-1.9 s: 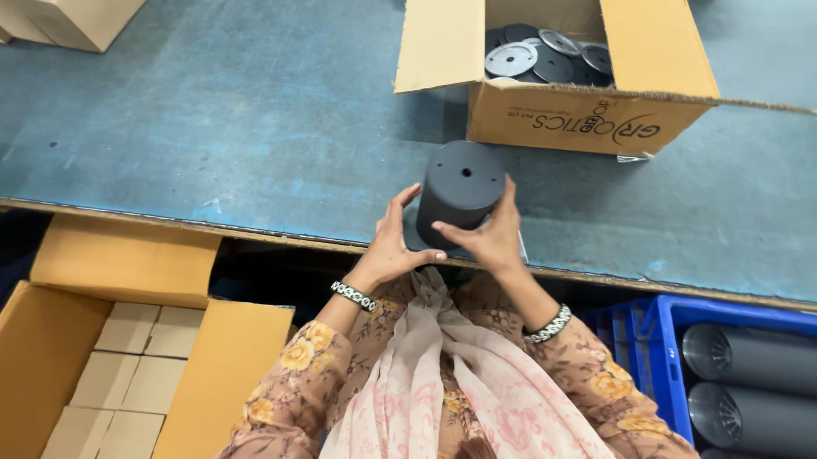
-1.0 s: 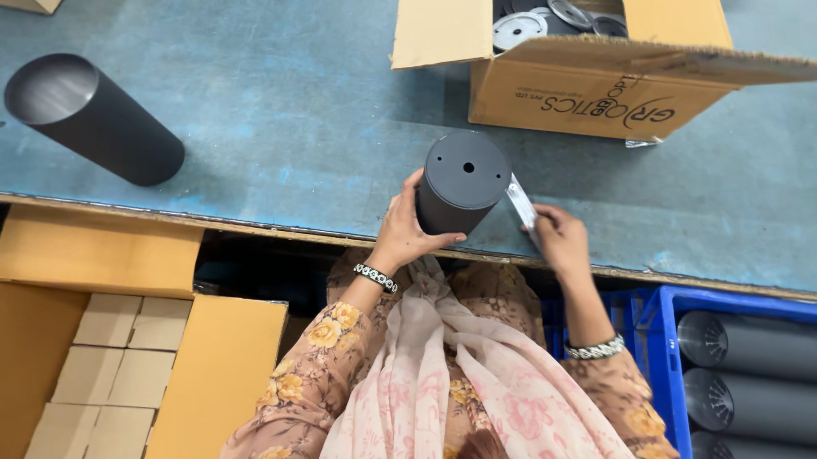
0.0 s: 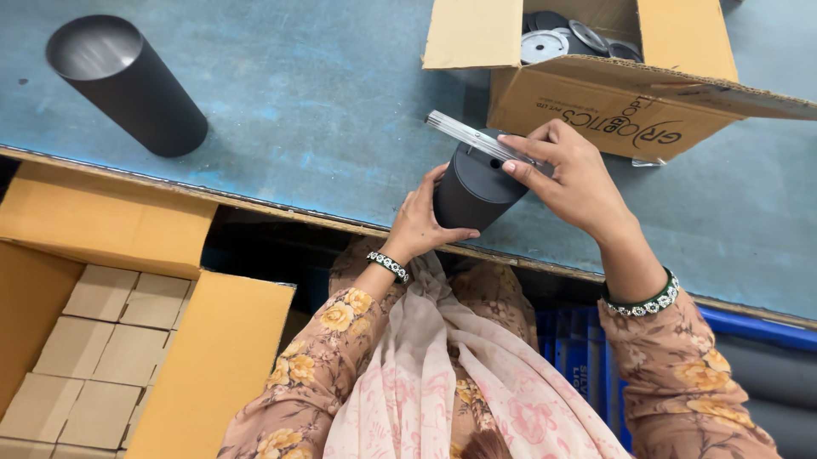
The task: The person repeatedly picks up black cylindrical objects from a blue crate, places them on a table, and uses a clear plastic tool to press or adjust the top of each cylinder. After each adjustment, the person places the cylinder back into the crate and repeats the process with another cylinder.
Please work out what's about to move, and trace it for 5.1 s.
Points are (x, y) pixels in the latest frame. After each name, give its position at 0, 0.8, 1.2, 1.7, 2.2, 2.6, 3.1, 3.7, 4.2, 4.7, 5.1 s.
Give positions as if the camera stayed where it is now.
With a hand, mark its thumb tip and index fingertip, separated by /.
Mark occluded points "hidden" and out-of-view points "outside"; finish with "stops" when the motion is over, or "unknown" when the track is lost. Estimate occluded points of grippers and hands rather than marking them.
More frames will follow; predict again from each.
silvery flat bar tool: (492, 145) (487, 142) (487, 152) (484, 153) (484, 152) (486, 171) (485, 171) (491, 167) (491, 169) (495, 169) (504, 163)
left hand: (477, 235)/(447, 162) (477, 233)/(448, 160) (478, 235)/(448, 161) (478, 235)/(446, 158) (495, 229)/(448, 156) stops
right hand: (508, 170)/(503, 138) (519, 154)/(504, 137) (513, 171)/(503, 145) (498, 171)/(496, 135) (490, 172)/(479, 139) (503, 177)/(474, 168) (484, 162)/(487, 147) (477, 180)/(491, 158) (468, 165)/(514, 111) (483, 165)/(499, 89) (501, 175)/(486, 120)

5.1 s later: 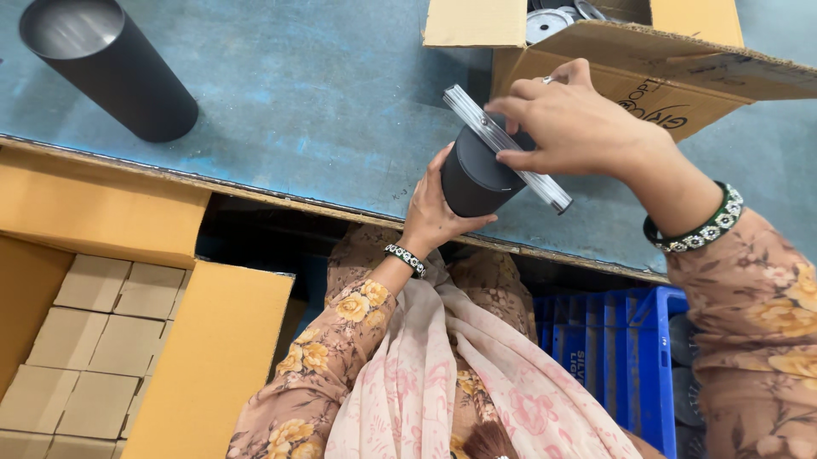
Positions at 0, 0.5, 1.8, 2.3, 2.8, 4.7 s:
silvery flat bar tool: (507, 149) (501, 145) (502, 146) (494, 137) (509, 126) (560, 183)
right hand: (503, 163)/(488, 105) (524, 168)/(516, 177) (495, 156)/(500, 118) (509, 154)/(496, 157) (531, 143)/(508, 146) unknown

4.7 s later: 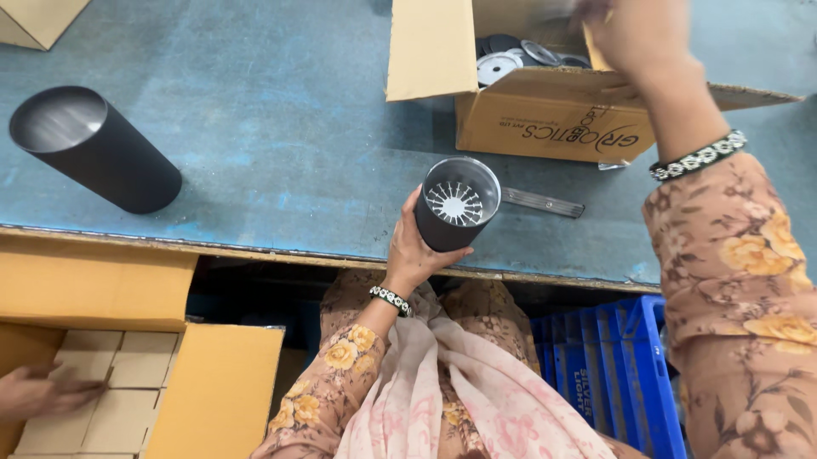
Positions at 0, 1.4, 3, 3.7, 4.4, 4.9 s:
black cylindrical housing: (454, 207) (450, 200) outside outside hidden hidden
black cylindrical housing: (98, 150) (98, 150) (98, 150) (98, 150) (98, 150) (108, 133)
left hand: (469, 253)/(417, 187) (467, 248)/(417, 183) (496, 253)/(497, 230) (491, 250)/(488, 229) (278, 158)/(269, 141) (129, 100)/(54, 64)

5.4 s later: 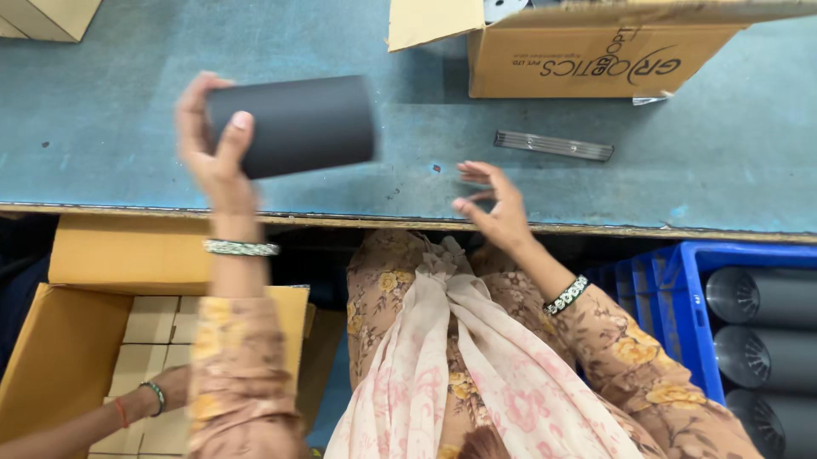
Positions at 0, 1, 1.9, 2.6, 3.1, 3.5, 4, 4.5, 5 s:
black cylindrical housing: (291, 126) (474, 172) (487, 185) (480, 183) (478, 181) (478, 175) (470, 181) stops
silvery flat bar tool: (553, 145) (553, 145) (593, 171) (517, 137) (485, 143) (482, 154) (484, 154) (489, 160) (488, 165)
black round cap with holes: (368, 119) (476, 159) (503, 164) (495, 163) (500, 163) (499, 163) (493, 166) stops
left hand: (251, 121)/(220, 82) (477, 226)/(432, 160) (481, 228)/(468, 139) (498, 232)/(448, 165) stops
right hand: (455, 205)/(472, 160) (476, 220)/(504, 151) (582, 181)/(582, 162) (558, 157)/(549, 137) (522, 156)/(512, 136) (517, 164)/(509, 144) (493, 172)/(477, 142) (489, 171)/(482, 142) (510, 170)/(483, 178)

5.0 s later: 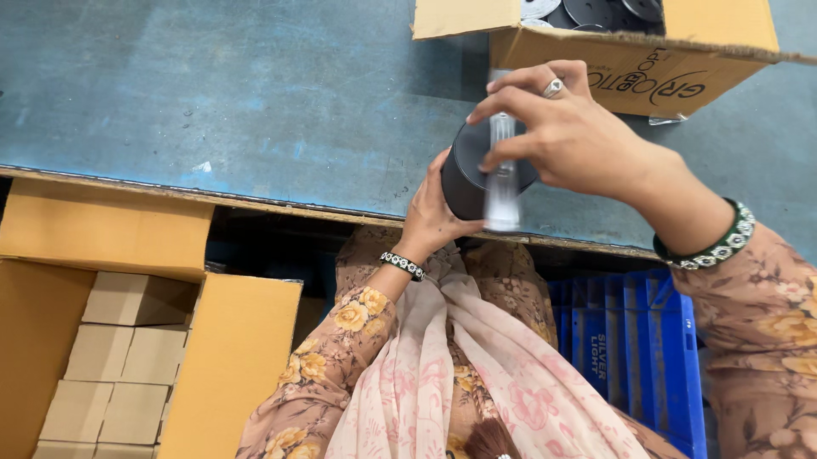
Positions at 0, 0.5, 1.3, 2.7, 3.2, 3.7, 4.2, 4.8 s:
silvery flat bar tool: (503, 150) (497, 141) (492, 144) (589, 154) stops
black round cap with holes: (495, 152) (498, 153) (498, 148) (504, 148) (525, 143) (577, 72) outside outside
right hand: (523, 158)/(494, 164) (507, 164)/(487, 126) (516, 162)/(489, 135) (553, 157)/(569, 116) (507, 157)/(519, 109) unknown

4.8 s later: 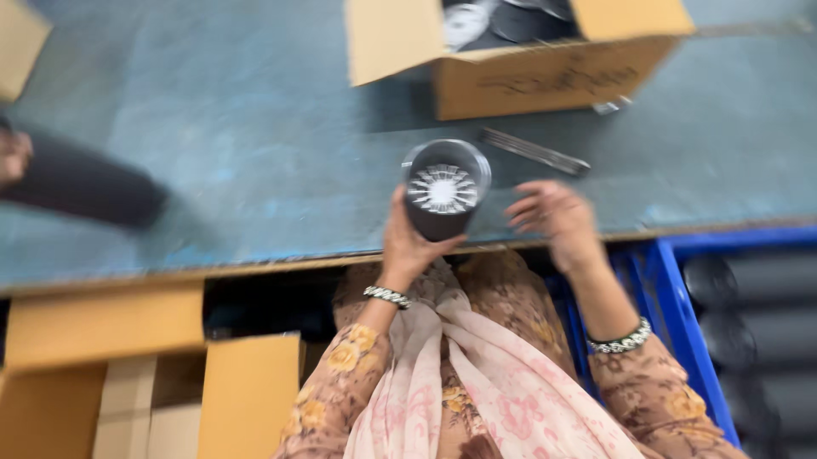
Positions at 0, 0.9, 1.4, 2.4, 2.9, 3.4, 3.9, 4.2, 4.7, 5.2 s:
black cylindrical housing: (444, 191) (683, 335) outside outside hidden hidden hidden hidden hidden hidden
black cylindrical housing: (79, 179) (79, 179) (79, 179) (79, 179) (79, 179) (72, 153) (292, 193) (430, 198) (408, 199) (424, 196)
left hand: (459, 236)/(404, 185) (545, 244)/(554, 164) (517, 246)/(533, 187) (534, 255)/(546, 192) (407, 240)/(408, 217) (122, 101)/(39, 102) (240, 183)/(236, 193) (381, 206)/(369, 180) (437, 242)/(373, 169) (446, 242)/(390, 179)
right hand: (541, 185)/(515, 185) (747, 363)/(705, 344) outside outside (502, 234)/(503, 226) (462, 235)/(459, 230) (423, 244)/(436, 187) (423, 238)/(441, 189) (421, 229)/(433, 156) (529, 174)/(538, 143)

